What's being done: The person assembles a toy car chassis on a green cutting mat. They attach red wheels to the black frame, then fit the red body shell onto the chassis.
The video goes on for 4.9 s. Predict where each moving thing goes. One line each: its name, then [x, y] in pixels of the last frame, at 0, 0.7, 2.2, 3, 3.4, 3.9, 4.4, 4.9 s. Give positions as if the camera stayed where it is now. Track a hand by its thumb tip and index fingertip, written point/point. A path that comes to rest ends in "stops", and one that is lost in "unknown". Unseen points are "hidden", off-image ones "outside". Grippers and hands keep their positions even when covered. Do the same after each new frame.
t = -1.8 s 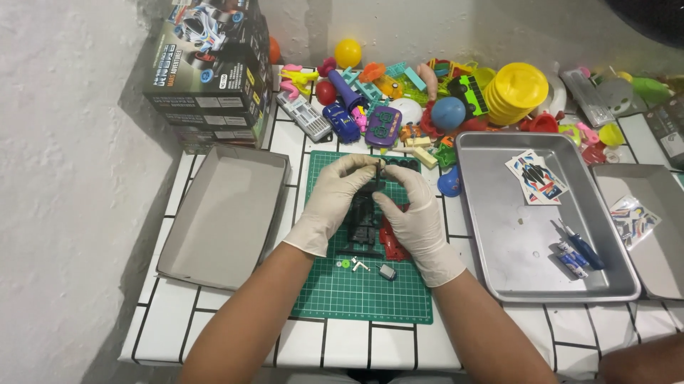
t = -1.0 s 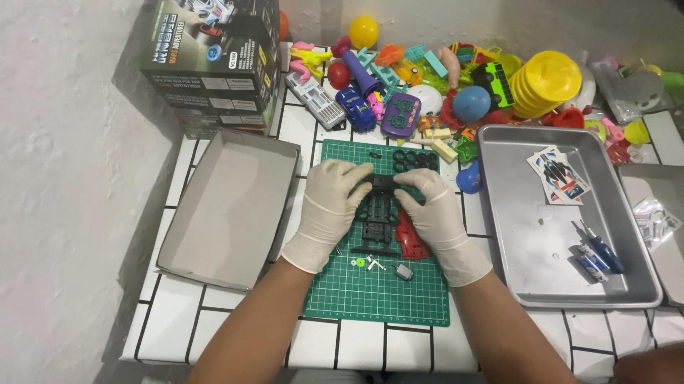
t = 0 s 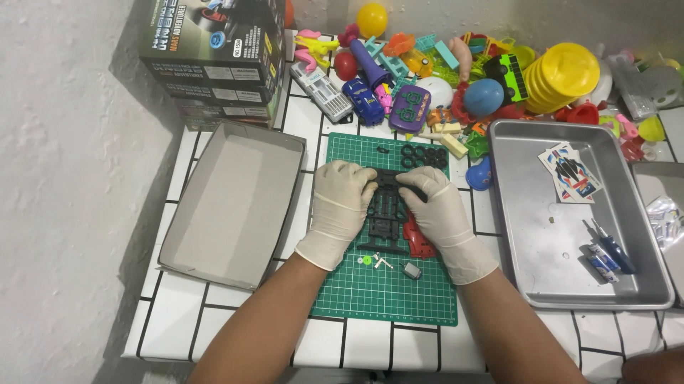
black toy car chassis: [385, 211] [383, 212] [402, 191] [406, 194] [402, 198] [399, 203] [393, 211] [397, 215]
left hand: [379, 181]/[375, 171] [379, 182]/[371, 178] [399, 181]/[393, 163] [399, 186]/[395, 170] [398, 181]/[391, 172] [392, 176]/[385, 169] [396, 178]/[388, 170] [401, 184]/[392, 176]
right hand: [401, 190]/[397, 179] [399, 190]/[394, 180] [415, 182]/[422, 170] [413, 185]/[420, 175] [412, 186]/[417, 176] [419, 179]/[430, 151] [398, 200]/[406, 155] [405, 196]/[406, 161]

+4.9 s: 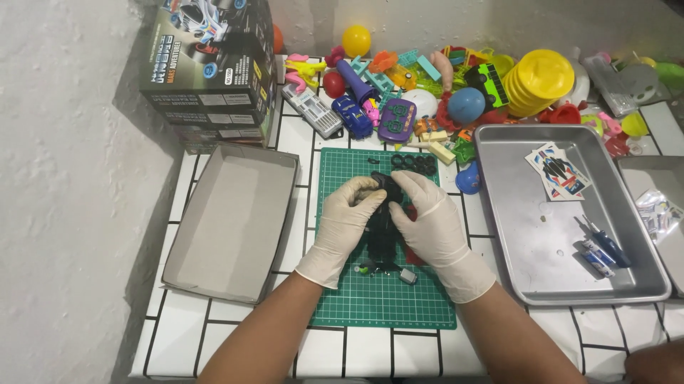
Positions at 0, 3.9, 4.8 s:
left hand: [389, 192]/[380, 185] outside [346, 198]/[339, 193]
right hand: [394, 204]/[392, 170] [440, 175]/[438, 154] [438, 175]/[431, 152]

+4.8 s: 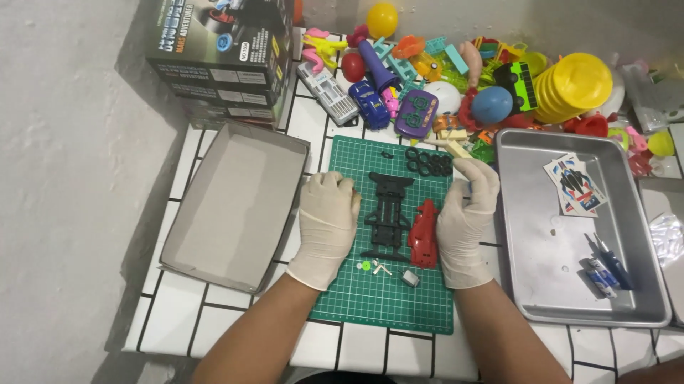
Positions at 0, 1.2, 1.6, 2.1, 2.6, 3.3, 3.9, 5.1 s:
small red roller wheel: hidden [404, 200] [404, 199] [428, 180] [416, 178] [413, 180] stops
left hand: [358, 196]/[351, 190] [402, 197]/[397, 189] [402, 200]/[398, 193] [402, 226]/[396, 185] [398, 227]/[392, 188] [397, 228]/[391, 189] [396, 228]/[391, 189] [343, 191]/[340, 183]
right hand: [458, 184]/[456, 161] [390, 206]/[397, 190] [394, 203]/[398, 189] [422, 186]/[428, 175] [418, 181]/[420, 168] [416, 183]/[416, 172] [421, 190]/[426, 185] [449, 181]/[490, 144]

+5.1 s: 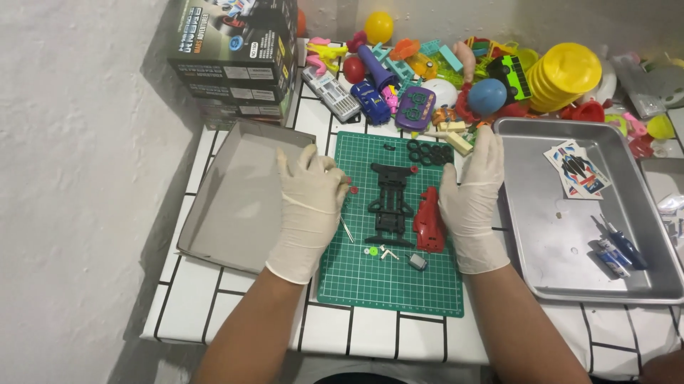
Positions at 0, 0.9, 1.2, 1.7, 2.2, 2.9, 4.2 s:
left hand: [347, 179]/[344, 172] [379, 180]/[377, 179] [394, 190]/[397, 188] [393, 184]/[403, 184] [399, 195]/[399, 192] [390, 193]/[375, 196] [390, 186]/[389, 173]
right hand: [449, 166]/[485, 124] [424, 176]/[427, 151] [393, 194]/[394, 185] [401, 186]/[402, 182] [397, 194]/[397, 190] [428, 171]/[430, 167] [434, 165]/[435, 162]

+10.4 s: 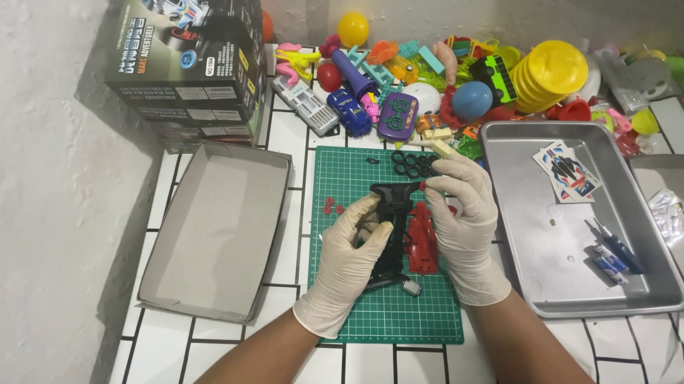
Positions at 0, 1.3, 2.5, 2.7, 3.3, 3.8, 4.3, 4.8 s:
black toy car chassis: [391, 234] [389, 232] [385, 235] [388, 237] [386, 237] [382, 238] [377, 237] [372, 222]
left hand: [389, 224]/[382, 201] [386, 224]/[380, 201] [387, 216]/[377, 191] [391, 217]/[382, 192] [390, 218]/[379, 192] [387, 218]/[375, 194] [384, 216]/[373, 190] [330, 191]/[324, 167]
right hand: [424, 183]/[428, 182] [423, 185]/[428, 180] [392, 217]/[393, 174] [392, 217]/[390, 173] [392, 217]/[381, 178] [390, 214]/[377, 178] [388, 209]/[375, 178] [380, 202]/[366, 175]

